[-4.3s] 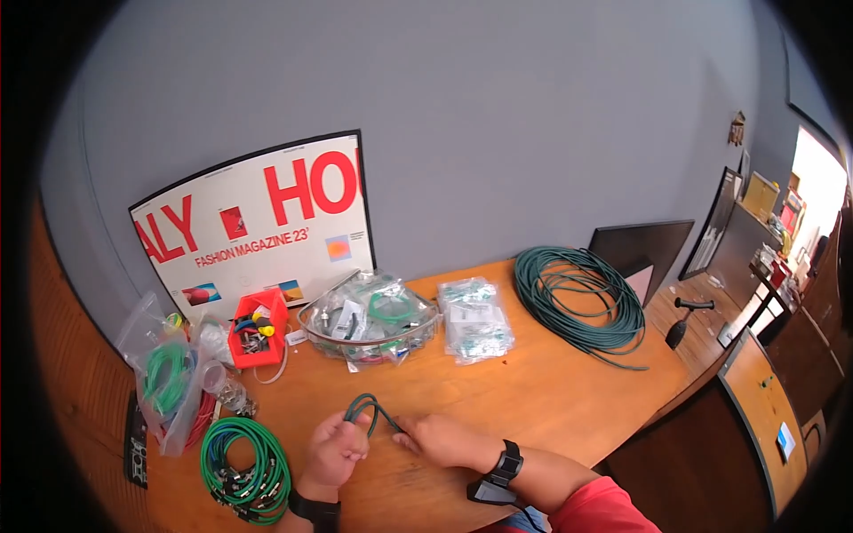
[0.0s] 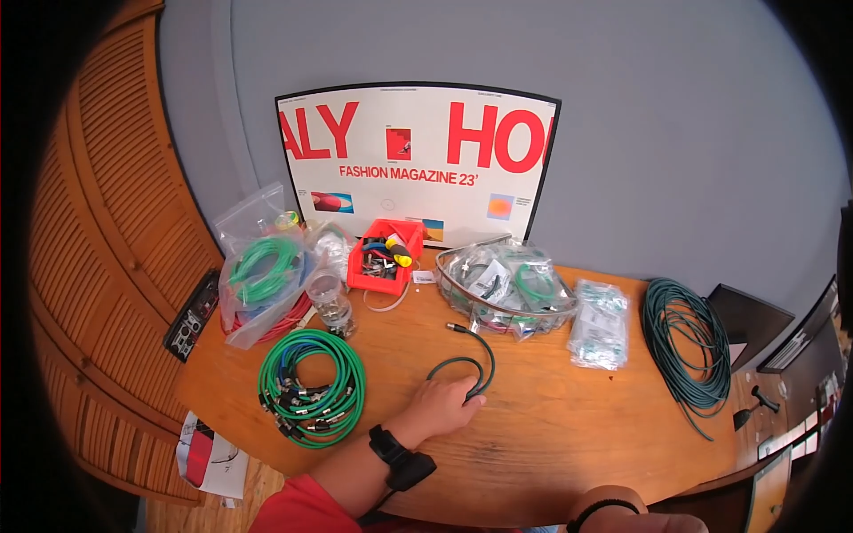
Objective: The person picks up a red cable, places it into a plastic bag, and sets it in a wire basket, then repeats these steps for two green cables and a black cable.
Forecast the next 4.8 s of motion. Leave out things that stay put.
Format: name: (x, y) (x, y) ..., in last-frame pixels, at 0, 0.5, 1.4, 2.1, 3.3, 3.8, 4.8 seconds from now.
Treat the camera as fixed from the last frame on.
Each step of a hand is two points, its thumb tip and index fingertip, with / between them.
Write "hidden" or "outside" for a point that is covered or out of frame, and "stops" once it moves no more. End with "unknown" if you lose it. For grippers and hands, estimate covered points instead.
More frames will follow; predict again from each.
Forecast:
short dark green cable: (467, 362) (500, 385) (503, 379) (499, 391) (497, 379) (507, 380) (506, 379)
left hand: (483, 399)/(471, 394) (474, 387)/(491, 395) (466, 372)/(484, 383) (474, 380)/(491, 391) (474, 375)/(482, 389) (484, 392)/(484, 384) (482, 396)/(485, 390)

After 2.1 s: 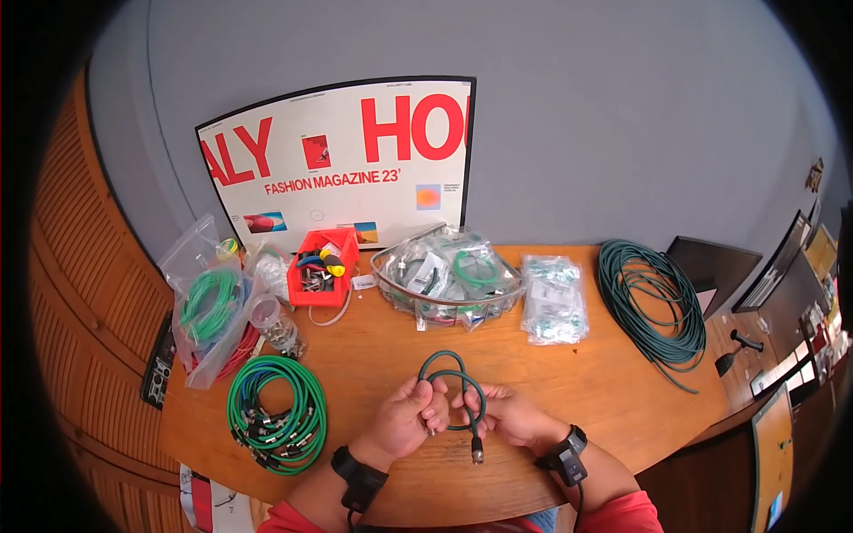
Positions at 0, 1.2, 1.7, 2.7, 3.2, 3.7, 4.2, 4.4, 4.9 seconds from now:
short dark green cable: (452, 389) (448, 376) (460, 375) (460, 374) (467, 371) (467, 367) (548, 375) (552, 374) (563, 370)
left hand: (422, 382)/(442, 391) (423, 376)/(435, 388) (440, 391)/(439, 382) (439, 395)/(441, 389) (443, 397)/(447, 383) (450, 398)/(454, 388) (499, 374)/(499, 357) (532, 356)/(531, 339) (535, 337)/(533, 323)
right hand: (472, 393)/(456, 403) (475, 394)/(472, 378) (486, 376)/(481, 367) (485, 373)/(478, 366) (497, 366)/(484, 364) (487, 374)/(485, 355) (559, 358)/(550, 359) (562, 355)/(552, 356) (573, 350)/(571, 358)

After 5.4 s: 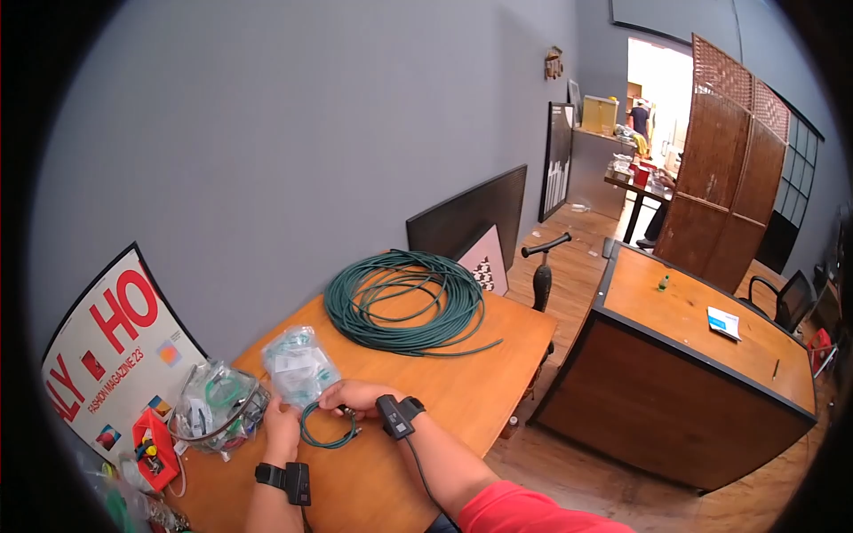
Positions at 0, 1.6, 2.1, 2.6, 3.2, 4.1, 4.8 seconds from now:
short dark green cable: (328, 422) (327, 444) stops
left hand: (295, 409)/(289, 393) outside outside unknown
right hand: (322, 403)/(320, 410) (319, 424)/(318, 433) stops

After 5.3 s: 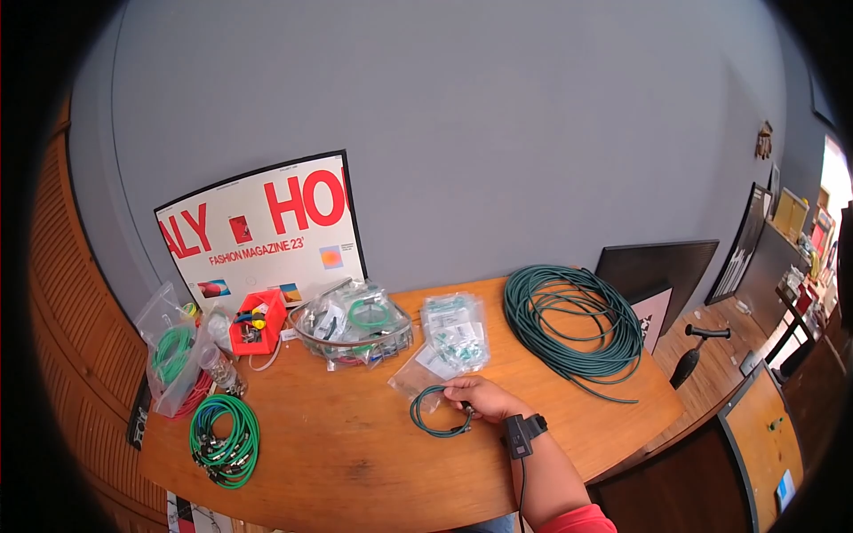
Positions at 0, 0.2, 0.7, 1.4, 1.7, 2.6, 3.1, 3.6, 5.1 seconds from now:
short dark green cable: (440, 410) (440, 410) (440, 410) (440, 410) (440, 411) (441, 412) (440, 412) (440, 412) (467, 361)
clear plastic bag with white label: (421, 372) (421, 372) (421, 372) (421, 372) (421, 372) (421, 372) (421, 372) (421, 372) (400, 388)
right hand: (446, 391)/(437, 396) (446, 391)/(439, 397) (446, 391)/(440, 398) (446, 391)/(442, 398) (446, 391)/(442, 399) (446, 391)/(441, 398) (445, 392)/(443, 399) (446, 393)/(437, 396) (486, 345)/(475, 347)

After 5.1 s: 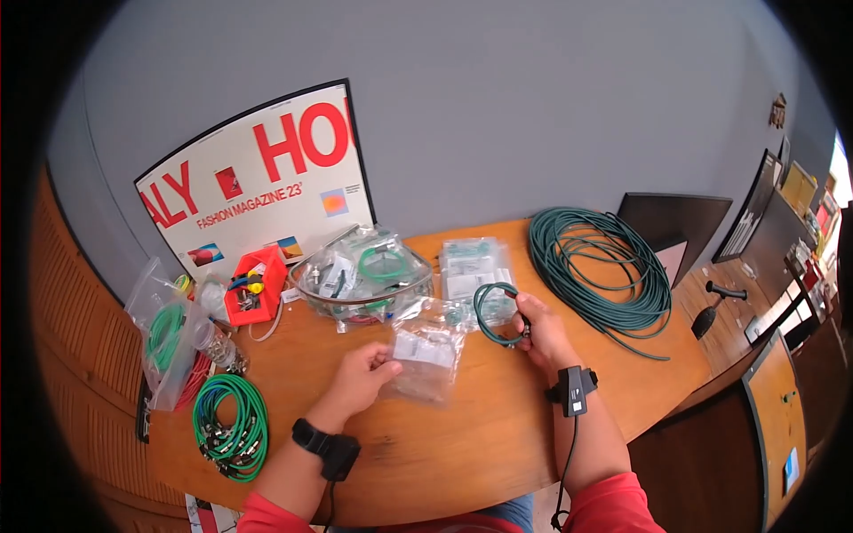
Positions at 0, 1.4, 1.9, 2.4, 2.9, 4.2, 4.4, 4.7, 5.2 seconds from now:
short dark green cable: (500, 314) (412, 360) (407, 373) (414, 349) (429, 345) (398, 400) stops
clear plastic bag with white label: (425, 350) (354, 372) (373, 422) (352, 373) (368, 380) (352, 376) (358, 387) (357, 385) (369, 396)
left hand: (399, 364)/(399, 359) (350, 406)/(353, 399) (359, 403)/(348, 377) (334, 368)/(339, 367) (350, 381)/(345, 361) (338, 374)/(335, 357) (347, 382)/(348, 359) (350, 383)/(353, 361) (330, 371)/(341, 374)
right hand: (521, 295)/(508, 298) (424, 341)/(419, 344) (407, 374)/(412, 366) (423, 370)/(431, 347) (437, 350)/(444, 352) (397, 371)/(389, 373) (387, 381)/(383, 383) (386, 385)/(383, 387) (394, 375)/(390, 383)

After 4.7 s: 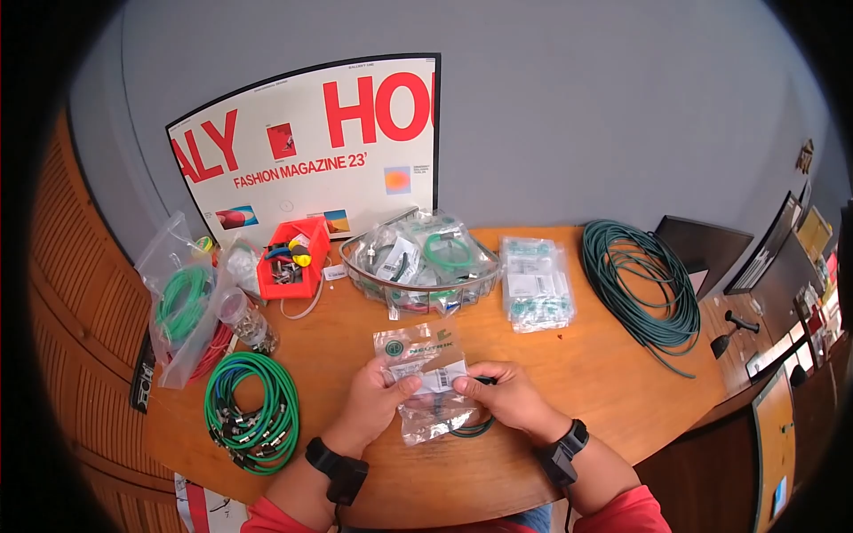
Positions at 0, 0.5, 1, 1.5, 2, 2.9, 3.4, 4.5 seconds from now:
short dark green cable: (467, 408) (465, 403) (475, 380) (484, 378) (482, 378) (482, 382) (482, 380) (480, 387)
clear plastic bag with white label: (426, 380) (438, 391) (450, 353) (455, 363) (454, 371) (446, 380) (443, 378) (439, 416)
left hand: (419, 377)/(420, 353) (394, 362)/(403, 366) (425, 388)/(424, 373) (418, 381)/(428, 376) (417, 380)/(421, 382) (429, 391)/(427, 372) (424, 387)/(429, 368) (426, 410)/(446, 397)
right hand: (458, 381)/(451, 382) (468, 370)/(459, 379) (484, 354)/(478, 357) (483, 356)/(473, 355) (486, 354)/(474, 352) (487, 351)/(479, 358) (495, 345)/(483, 354) (497, 358)/(486, 344)

